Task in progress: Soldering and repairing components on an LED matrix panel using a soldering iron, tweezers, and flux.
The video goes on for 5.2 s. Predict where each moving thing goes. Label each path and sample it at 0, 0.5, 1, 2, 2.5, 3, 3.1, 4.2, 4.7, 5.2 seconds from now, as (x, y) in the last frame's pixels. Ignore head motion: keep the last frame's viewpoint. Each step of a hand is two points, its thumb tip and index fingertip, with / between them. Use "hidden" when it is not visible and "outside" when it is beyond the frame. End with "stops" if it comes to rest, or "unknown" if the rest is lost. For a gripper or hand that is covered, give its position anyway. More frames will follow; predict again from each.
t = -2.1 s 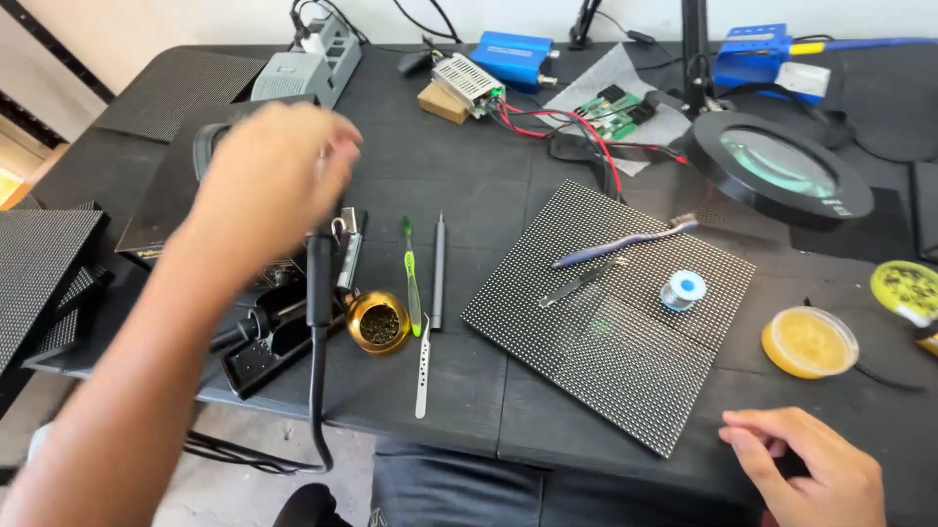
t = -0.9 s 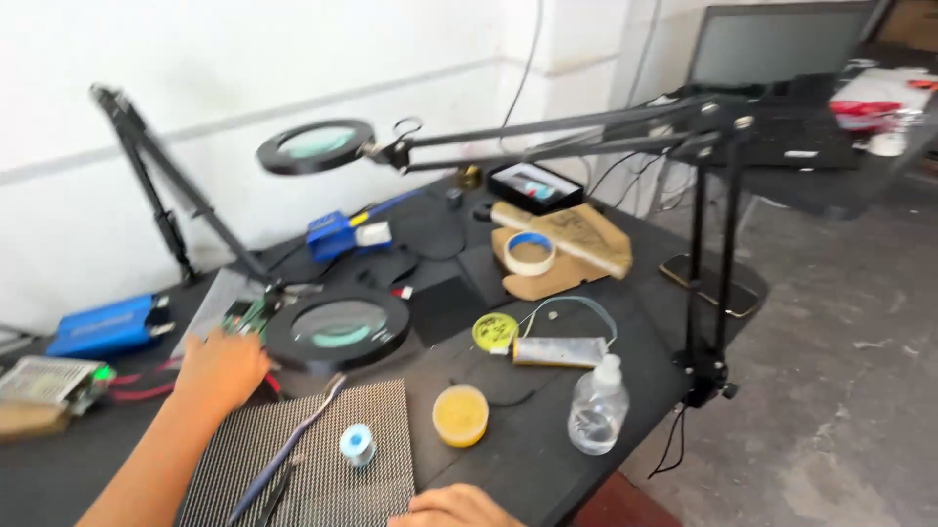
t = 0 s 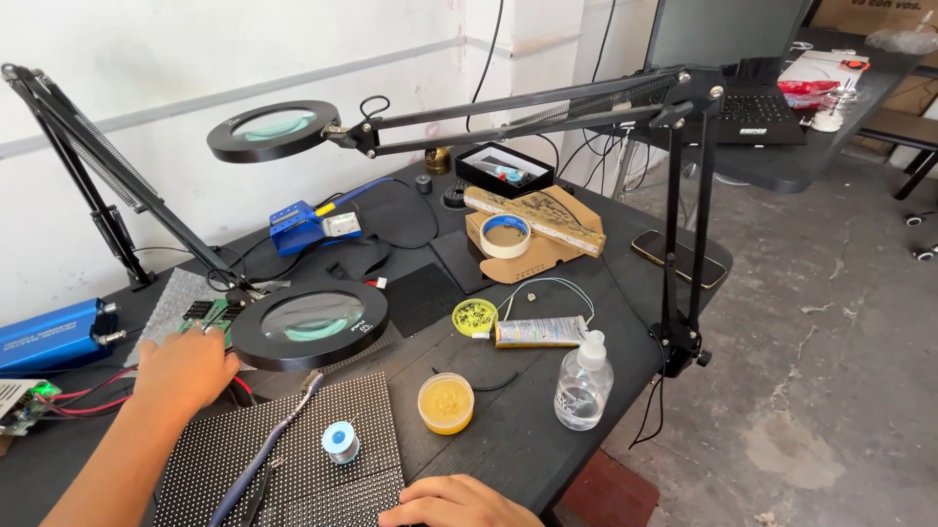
left hand: (229, 355)/(211, 353) (232, 355)/(213, 354) (233, 356)/(216, 355) (240, 354)/(222, 353) (236, 356)/(226, 353) (246, 361)/(232, 345) (246, 365)/(227, 355) unknown
right hand: outside/(384, 522) outside/(379, 517) outside/(380, 519) outside/(380, 518) outside/(380, 523) outside outside outside outside outside

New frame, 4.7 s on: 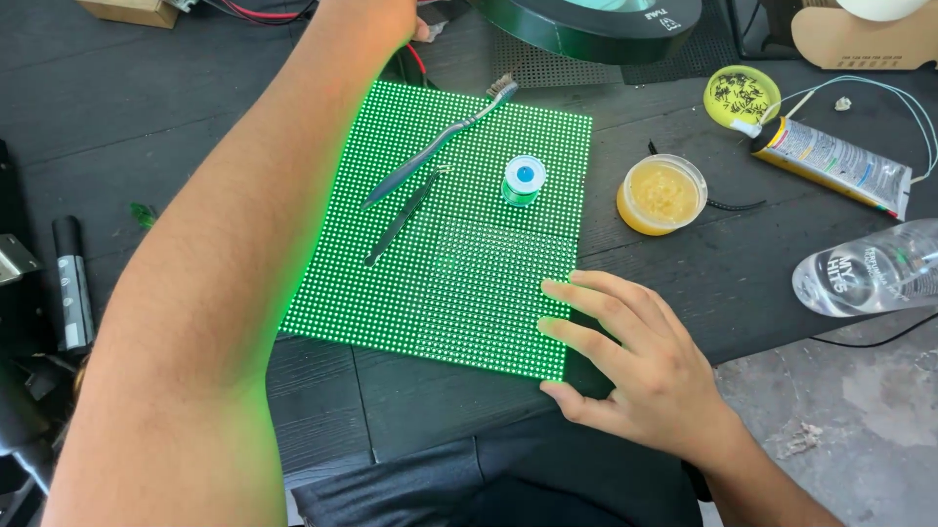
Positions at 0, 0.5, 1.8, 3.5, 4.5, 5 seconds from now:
right hand: (543, 378)/(548, 331) (544, 389)/(575, 341) (553, 382)/(583, 339) (552, 400)/(585, 360) (602, 368)/(568, 342) unknown

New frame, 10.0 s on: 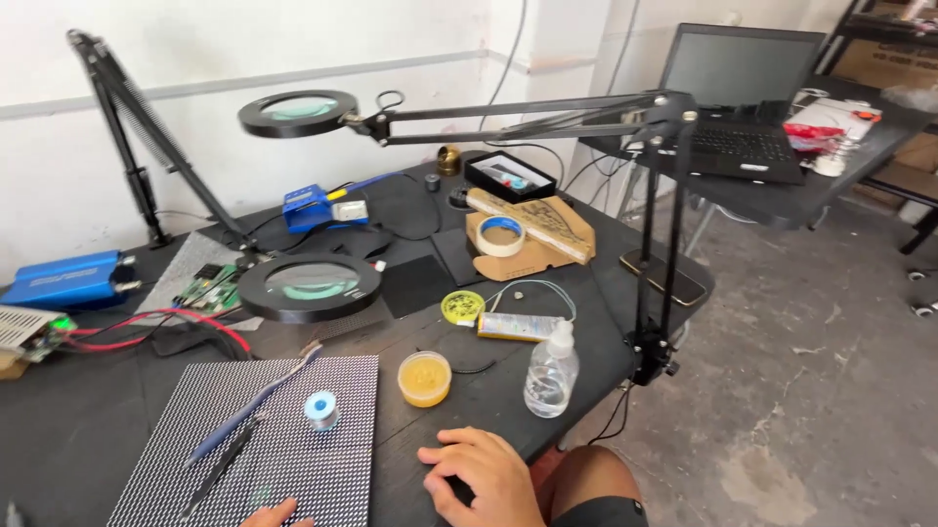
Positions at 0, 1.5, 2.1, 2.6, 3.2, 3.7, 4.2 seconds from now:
silver perforated tweezers: hidden outside (345, 483) (245, 445) (289, 449) (323, 458) (319, 436)
right hand: (431, 476)/(429, 472) outside (434, 515)/(429, 514) (325, 322)/(312, 306) (351, 305)/(344, 295) (405, 449)/(405, 425) (367, 499)/(360, 496)

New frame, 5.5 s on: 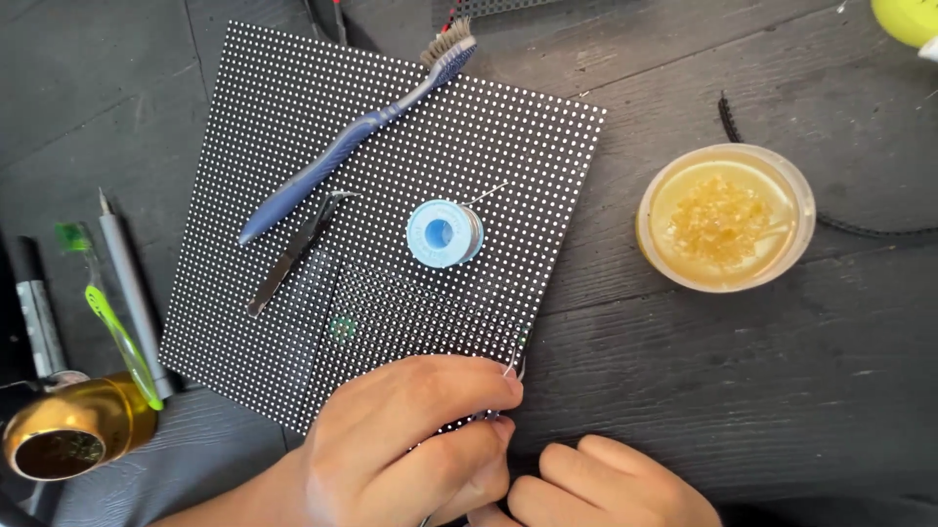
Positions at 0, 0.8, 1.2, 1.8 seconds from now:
silver perforated tweezers: (476, 420) (325, 449) (338, 315) (256, 405)
left hand: (500, 428)/(489, 437) (284, 418)/(271, 412) (294, 359)/(279, 338) (242, 450)/(226, 435)
right hand: (491, 479)/outside outside outside outside

